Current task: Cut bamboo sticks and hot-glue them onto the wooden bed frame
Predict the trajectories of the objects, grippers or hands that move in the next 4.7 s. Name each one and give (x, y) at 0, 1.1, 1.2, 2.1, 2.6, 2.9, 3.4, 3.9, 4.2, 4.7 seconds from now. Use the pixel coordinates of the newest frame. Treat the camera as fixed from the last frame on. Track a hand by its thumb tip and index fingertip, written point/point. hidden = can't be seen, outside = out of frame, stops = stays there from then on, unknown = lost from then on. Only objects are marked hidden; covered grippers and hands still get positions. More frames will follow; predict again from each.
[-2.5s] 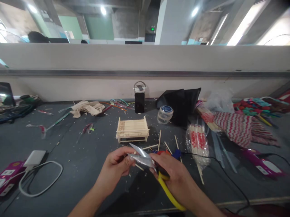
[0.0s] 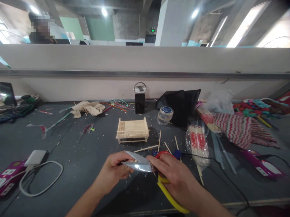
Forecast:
scissors with red and yellow handles: (153, 168) (154, 169) (154, 169) (153, 171) (153, 171) (153, 171) (153, 171) (153, 168) (141, 178) (140, 177)
blue hot glue gun: (177, 155) (177, 155) (177, 155) (177, 155) (177, 155) (177, 155) (177, 155) (177, 155) (177, 155) (164, 164)
short bamboo stick piece: (128, 162) (129, 162) (129, 162) (129, 164) (129, 164) (129, 166) (129, 165) (130, 168) (116, 158) (121, 155)
left hand: (136, 166)/(135, 165) (136, 165)/(135, 165) (136, 164)/(135, 166) (136, 170)/(134, 171) (134, 173)/(136, 169) (135, 172)/(137, 169) (134, 172)/(136, 169) (131, 167)/(133, 172) (116, 160)/(118, 162) (123, 157)/(122, 157)
right hand: (166, 177)/(147, 159) (166, 178)/(147, 159) (165, 177)/(148, 161) (167, 178)/(147, 159) (166, 178)/(146, 162) (164, 178)/(147, 164) (165, 178)/(146, 163) (160, 174)/(149, 163) (151, 193)/(138, 172) (180, 164)/(161, 155)

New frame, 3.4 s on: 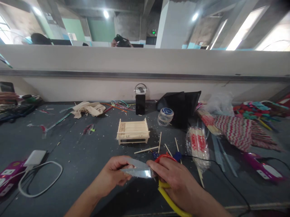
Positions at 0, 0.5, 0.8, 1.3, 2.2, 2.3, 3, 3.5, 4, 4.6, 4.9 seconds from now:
scissors with red and yellow handles: (154, 173) (153, 169) (141, 179) stops
blue hot glue gun: (177, 157) (177, 157) (177, 157) (165, 165) (186, 142) (183, 143) (159, 163) (156, 162) (157, 164) (157, 166) (154, 166)
short bamboo stick piece: (130, 166) (130, 169) (116, 159) (121, 156) (138, 153) (138, 153) (136, 153) stops
left hand: (135, 173)/(136, 170) (132, 168)/(133, 173) (116, 161)/(119, 163) (124, 158)/(122, 158) (142, 154)/(139, 157) (141, 153)/(139, 156) (136, 155)/(137, 154) (137, 155)/(138, 154) (136, 155)/(138, 154) (136, 156)/(137, 155) (136, 157)/(137, 157)
right hand: (165, 180)/(147, 165) (160, 176)/(150, 164) (151, 195)/(138, 174) (180, 166)/(162, 156) (183, 147)/(182, 149) (182, 149)/(181, 149) (165, 194)/(163, 182) (162, 193)/(164, 184) (160, 188)/(165, 185) (159, 191)/(165, 186) (160, 192)/(161, 184)

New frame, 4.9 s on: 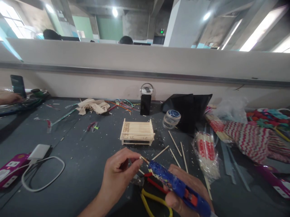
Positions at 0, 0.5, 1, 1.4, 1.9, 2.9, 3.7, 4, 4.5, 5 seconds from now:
blue hot glue gun: (175, 186) (177, 184) (180, 182) (181, 180) (178, 180) (175, 185) (175, 186) (174, 186) (176, 187) (178, 186)
right hand: (169, 205)/(168, 194) (170, 203)/(169, 192) (173, 205)/(169, 190) (174, 201)/(170, 186) (169, 193)/(167, 186) (166, 204)/(166, 196) (163, 205)/(171, 198) (163, 204)/(172, 198) (165, 206)/(171, 198) (168, 203)/(169, 196)

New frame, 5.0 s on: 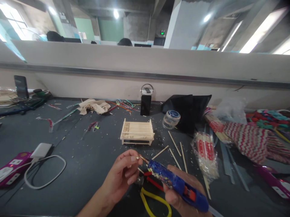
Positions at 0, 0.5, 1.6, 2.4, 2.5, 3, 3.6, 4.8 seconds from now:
blue hot glue gun: (176, 183) (179, 180) (194, 181) (176, 170) (175, 170) (177, 173) stops
short bamboo stick piece: (137, 158) (138, 158) (133, 146) (112, 144) (114, 144) (124, 145) (127, 147) (124, 146)
left hand: (137, 157)/(137, 160) (138, 157)/(138, 162) (134, 147)/(133, 148) (116, 146)/(114, 146) (117, 147)/(117, 147) (120, 149)/(122, 149) (123, 153)/(125, 149) (124, 147)/(123, 150)
right hand: (166, 198)/(167, 193) (169, 193)/(168, 188) (176, 184)/(180, 171) (185, 172)/(176, 160) (177, 165)/(172, 156) (128, 150)/(127, 149) (128, 152)/(128, 153) (128, 151)/(125, 151)

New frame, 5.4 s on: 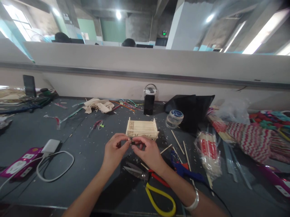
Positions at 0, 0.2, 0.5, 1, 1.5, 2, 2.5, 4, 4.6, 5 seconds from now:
short bamboo stick piece: (131, 140) (133, 139) (133, 139) (130, 138) (131, 138) (132, 138) (131, 134) stops
left hand: (129, 140)/(130, 141) (129, 138)/(130, 137) (130, 136)/(130, 136) (129, 138)/(130, 139) (128, 139)/(133, 139) (127, 137)/(127, 134) (129, 135)/(132, 129) (132, 133)/(132, 132) stops
right hand: (135, 145)/(132, 141) (139, 141)/(136, 137) (137, 142)/(133, 139) (133, 141)/(129, 139) (133, 141)/(131, 139) (135, 139)/(133, 140) (134, 135)/(132, 135) (134, 134)/(132, 134) (135, 138)/(133, 136) (134, 139)/(130, 137)

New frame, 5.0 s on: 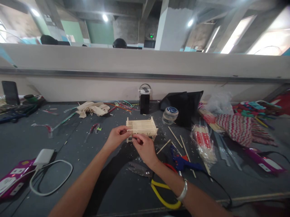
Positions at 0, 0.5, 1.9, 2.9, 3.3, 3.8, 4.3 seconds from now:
right hand: (134, 139)/(131, 138) (138, 136)/(135, 137) (132, 133)/(134, 133) (132, 132)/(133, 133) stops

